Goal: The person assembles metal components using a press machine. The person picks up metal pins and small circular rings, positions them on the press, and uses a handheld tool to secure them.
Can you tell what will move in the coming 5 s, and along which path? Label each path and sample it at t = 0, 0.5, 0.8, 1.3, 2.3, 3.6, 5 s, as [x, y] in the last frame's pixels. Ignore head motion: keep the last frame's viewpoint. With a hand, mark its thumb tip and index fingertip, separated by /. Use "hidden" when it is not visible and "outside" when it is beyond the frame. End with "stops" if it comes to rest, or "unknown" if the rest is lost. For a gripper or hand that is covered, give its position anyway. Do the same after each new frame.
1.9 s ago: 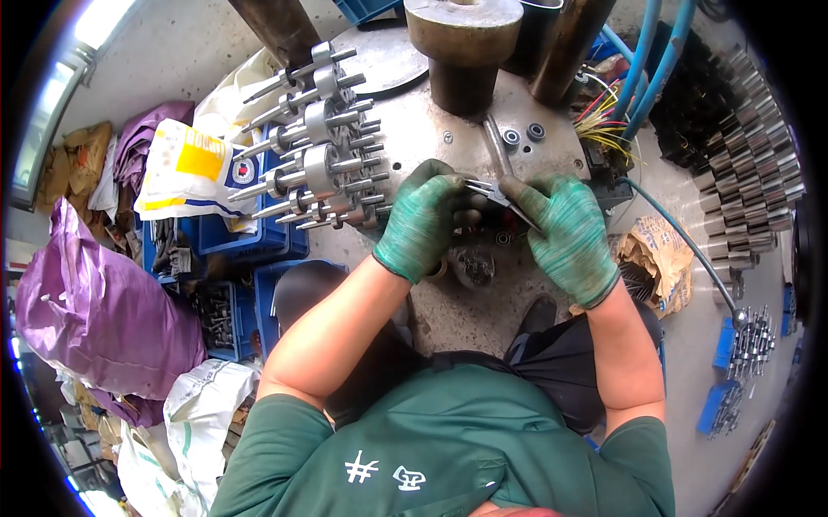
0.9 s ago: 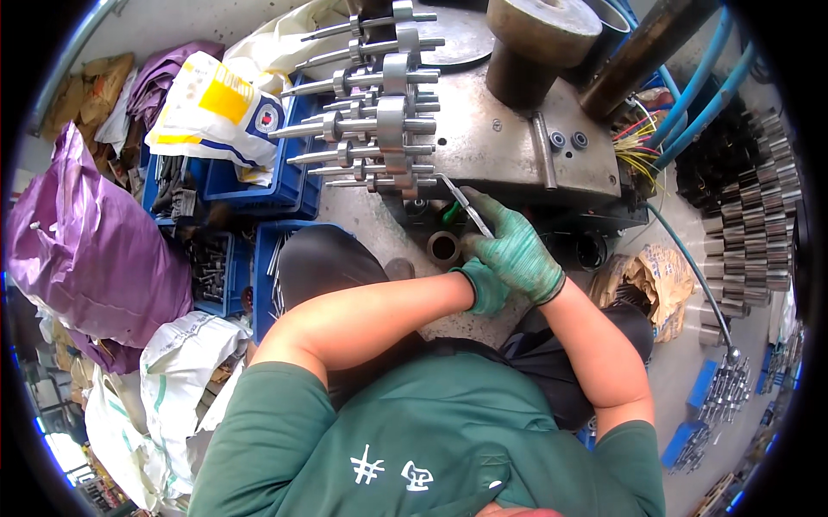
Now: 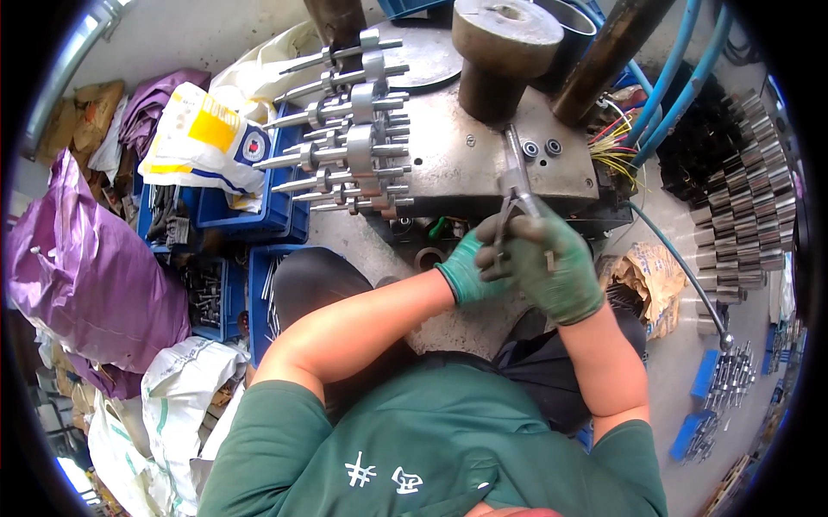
silver snap ring pliers: [515, 196] [629, 180] [626, 178] [615, 180] [537, 196] [533, 181] [430, 220]
left hand: [501, 215]/[490, 204] [492, 156]/[490, 125] [490, 158]/[490, 127] [481, 198]/[489, 171] [481, 178]/[484, 163] [491, 199]/[490, 174] [491, 200]/[492, 193]
right hand: [527, 221]/[494, 205] [640, 197]/[604, 194] [635, 195]/[601, 194] [618, 198]/[591, 191] [549, 242]/[551, 181] [533, 231]/[523, 183] [453, 243]/[420, 250]

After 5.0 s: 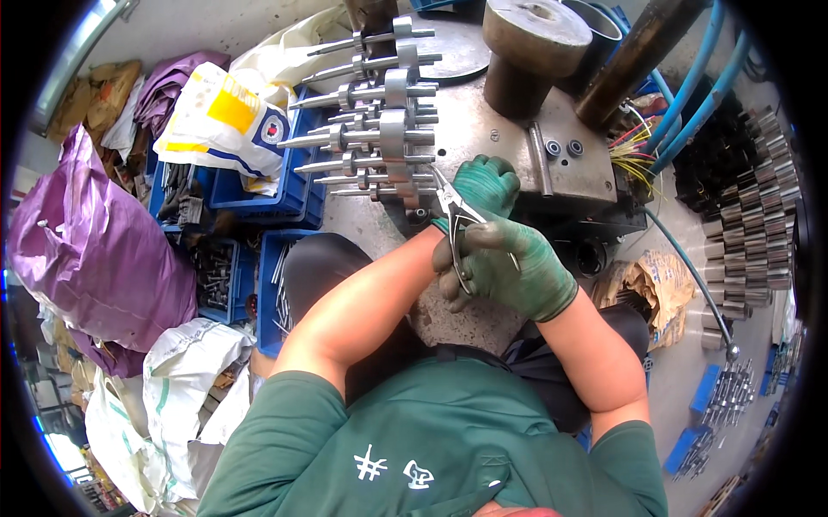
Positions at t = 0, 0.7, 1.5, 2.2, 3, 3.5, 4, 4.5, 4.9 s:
silver snap ring pliers: [455, 209] [538, 199] [528, 188] [469, 184] [459, 190] [454, 194] [611, 161] [609, 167] [623, 168]
small snap ring: hidden [501, 176] [491, 145] [429, 144] [424, 147] hidden hidden hidden hidden
left hand: [511, 196]/[512, 189] [488, 166]/[486, 164] [507, 188]/[516, 194] [532, 220]/[538, 225] [521, 223]/[524, 225] [521, 223]/[524, 222] [510, 177]/[507, 139] [514, 201]/[518, 162] [503, 195]/[517, 185]
right hand: [477, 234]/[443, 240] [568, 227]/[550, 182] [532, 225]/[527, 172] [478, 225]/[461, 165] [454, 218]/[455, 161] [456, 248]/[436, 192] [606, 198]/[585, 159] [609, 203]/[588, 174] [616, 200]/[596, 183]

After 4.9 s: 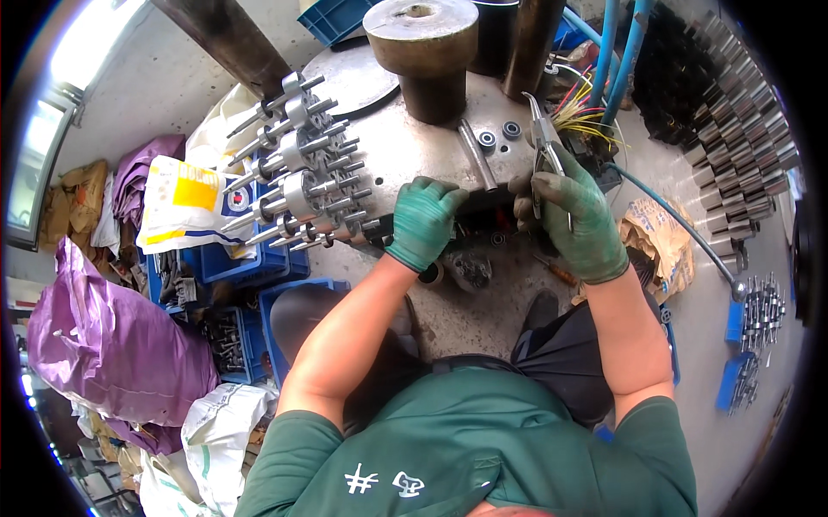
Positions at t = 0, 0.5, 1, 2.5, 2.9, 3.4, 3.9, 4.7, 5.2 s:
silver snap ring pliers: [545, 140] [533, 149] [504, 177] [453, 189] [385, 178] [391, 163] [380, 168] [494, 173] [495, 185]
left hand: [452, 201]/[462, 188] [423, 179]/[425, 170] [426, 173]/[430, 171] [457, 218]/[461, 208] [468, 219]/[483, 217] [485, 246]/[495, 228] [479, 221]/[484, 220] [438, 197]/[447, 191] [438, 194]/[442, 184]
right hand: [544, 177]/[523, 164] [542, 183]/[515, 157] [500, 229]/[497, 158] [467, 222]/[442, 171] [396, 214]/[376, 163] [407, 198]/[378, 154] [386, 206]/[374, 152] [492, 220]/[489, 160] [498, 228]/[499, 170]

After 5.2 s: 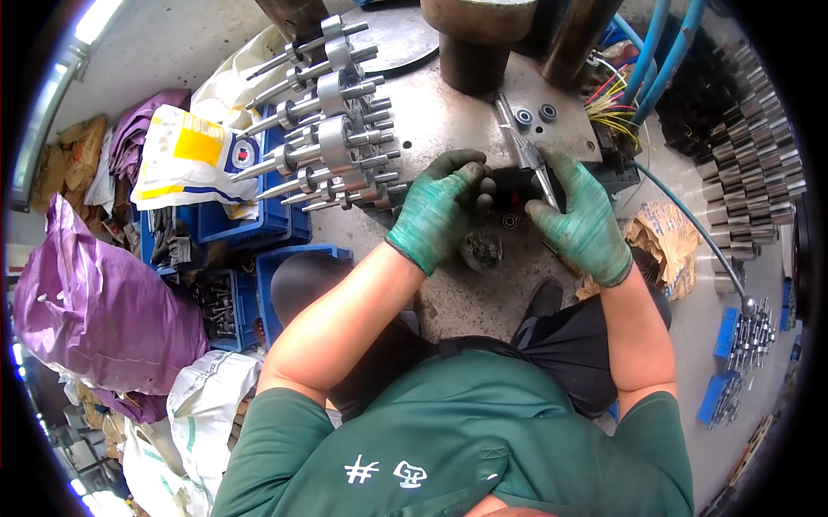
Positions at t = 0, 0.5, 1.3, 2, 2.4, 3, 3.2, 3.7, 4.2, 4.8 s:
silver snap ring pliers: [536, 164] [533, 163] [510, 183] [518, 173] [510, 174] [438, 152] [430, 150] [425, 147] [423, 153] [518, 157]
small snap ring: hidden hidden [472, 164] [480, 161] [471, 158] [395, 121] [390, 118] [385, 121] hidden hidden
left hand: [474, 165]/[477, 156] [498, 189]/[504, 180] [462, 164]/[464, 157] [470, 162]/[470, 151] [458, 168]/[459, 162] [520, 255]/[515, 238] [515, 246]/[512, 235] [515, 240]/[514, 237] [481, 208]/[491, 201] [466, 171]/[470, 173]
right hand: [534, 208]/[541, 149] [515, 200]/[519, 180] [543, 211]/[516, 164] [553, 198]/[523, 159] [550, 192]/[518, 158] [444, 191]/[434, 142] [439, 182]/[425, 133] [434, 179]/[412, 128] [428, 182]/[418, 131] [547, 199]/[522, 136]

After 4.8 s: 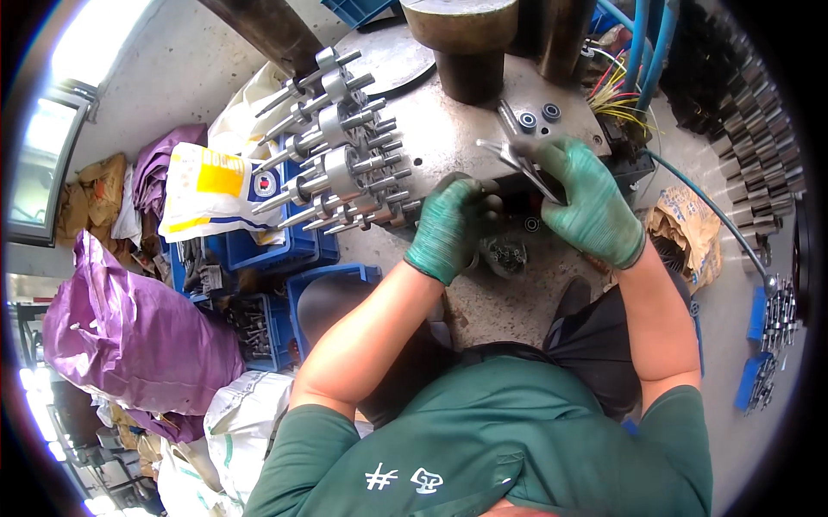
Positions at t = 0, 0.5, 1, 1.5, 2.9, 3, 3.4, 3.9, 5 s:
silver snap ring pliers: [520, 163] [513, 188] [507, 174] [437, 180] [450, 180] [483, 157] [634, 136] [635, 132] [624, 126]
left hand: [474, 182]/[480, 183] [459, 173]/[465, 177] [460, 180]/[476, 184] [528, 298]/[524, 281] [517, 295]/[518, 278] [510, 301]/[511, 278] [497, 267]/[501, 265] [503, 263]/[501, 261] [497, 257]/[500, 251]
right hand: [554, 201]/[521, 141] [557, 201]/[518, 168] [542, 202]/[508, 161] [457, 209]/[439, 166] [444, 214]/[440, 186] [477, 194]/[468, 158] [643, 156]/[614, 143] [631, 167]/[612, 146] [614, 182]/[605, 154]

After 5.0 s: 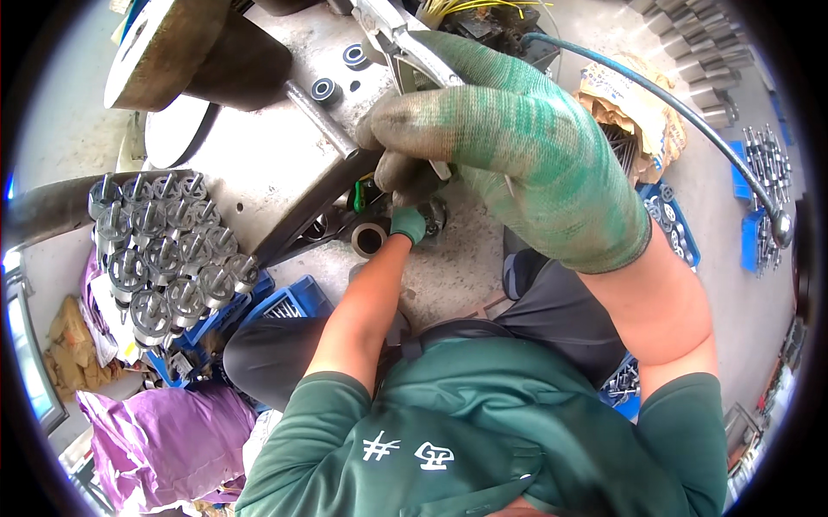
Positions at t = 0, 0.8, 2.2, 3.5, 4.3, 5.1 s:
silver snap ring pliers: [399, 41] [419, 57] [327, 68] [350, 76] [364, 77] [358, 83]
handful of small snap rings: hidden hidden [296, 171] [347, 195] [349, 193] [323, 211]
left hand: [421, 211]/[423, 203] [416, 208]/[421, 203] [271, 148]/[283, 136] [324, 170]/[343, 145] [329, 165]/[338, 146] [290, 176]/[321, 158]
right hand: [427, 153]/[374, 122] [407, 119]/[379, 116] [333, 126]/[324, 100] [340, 142]/[342, 111] [343, 145]/[345, 111] [338, 151]/[344, 113]

